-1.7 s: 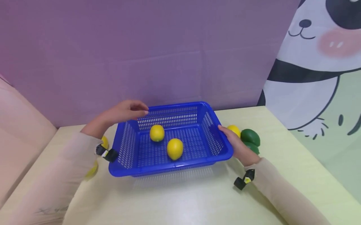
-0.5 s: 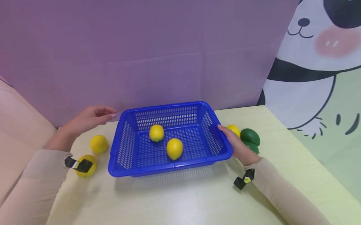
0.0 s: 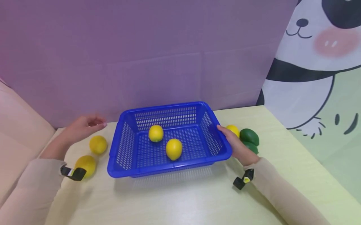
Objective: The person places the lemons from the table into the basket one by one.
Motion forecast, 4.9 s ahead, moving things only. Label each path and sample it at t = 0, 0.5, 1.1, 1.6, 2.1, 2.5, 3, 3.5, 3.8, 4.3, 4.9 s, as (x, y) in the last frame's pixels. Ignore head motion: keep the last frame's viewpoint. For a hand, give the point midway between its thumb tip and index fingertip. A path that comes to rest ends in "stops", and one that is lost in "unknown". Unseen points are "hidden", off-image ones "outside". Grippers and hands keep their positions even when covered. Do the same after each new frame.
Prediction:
yellow lemon: (98, 145) (98, 145) (98, 145) (98, 145) (99, 145) (99, 145) (99, 144) (99, 144) (99, 144) (98, 142) (96, 138)
left hand: (108, 124) (105, 131) (104, 136) (105, 139) (105, 140) (105, 141) (104, 141) (104, 141) (104, 141) (103, 139) (102, 134)

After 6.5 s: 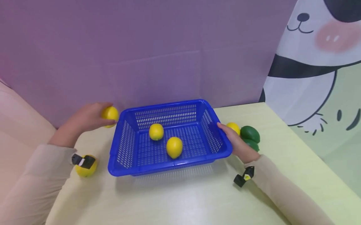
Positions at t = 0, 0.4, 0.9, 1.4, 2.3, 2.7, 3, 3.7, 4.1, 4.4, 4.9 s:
yellow lemon: (110, 116) (120, 117) (127, 122) (131, 128) (136, 142) (141, 145) (144, 147) (146, 152) stops
left hand: (116, 114) (125, 116) (133, 121) (137, 126) (143, 139) (148, 143) (151, 146) (153, 151) stops

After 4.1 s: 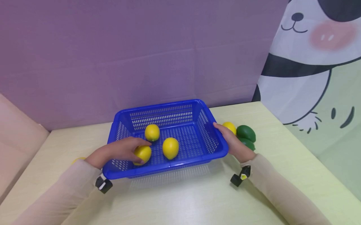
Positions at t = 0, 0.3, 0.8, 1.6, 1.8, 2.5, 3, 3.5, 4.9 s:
yellow lemon: (142, 154) (142, 155) (142, 155) (138, 153) (134, 153) stops
left hand: (149, 153) (148, 154) (149, 154) (146, 149) (143, 145) (133, 139) (123, 138) (114, 139) (92, 149)

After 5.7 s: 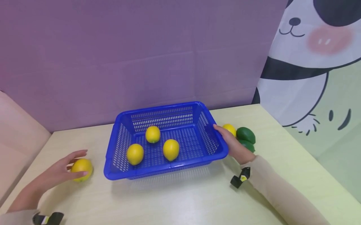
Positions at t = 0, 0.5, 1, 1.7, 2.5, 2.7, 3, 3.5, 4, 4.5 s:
yellow lemon: (82, 170) (82, 169) (81, 169) (84, 167) (85, 160) (86, 158) (88, 154) (89, 151) (87, 141) (92, 132)
left hand: (89, 161) (90, 164) (90, 166) (93, 164) (94, 157) (94, 153) (96, 151) (96, 147) (96, 137) (100, 129)

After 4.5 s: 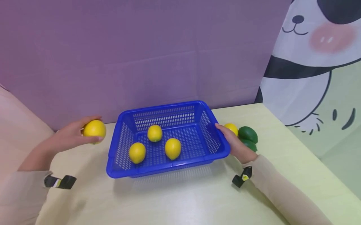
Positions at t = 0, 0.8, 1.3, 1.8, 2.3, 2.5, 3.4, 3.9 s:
yellow lemon: (95, 131) (110, 122) (122, 117) (135, 116) (149, 117) (153, 116) (170, 118) hidden
left hand: (103, 128) (119, 119) (130, 114) (143, 114) (157, 115) (161, 115) (177, 115) unknown

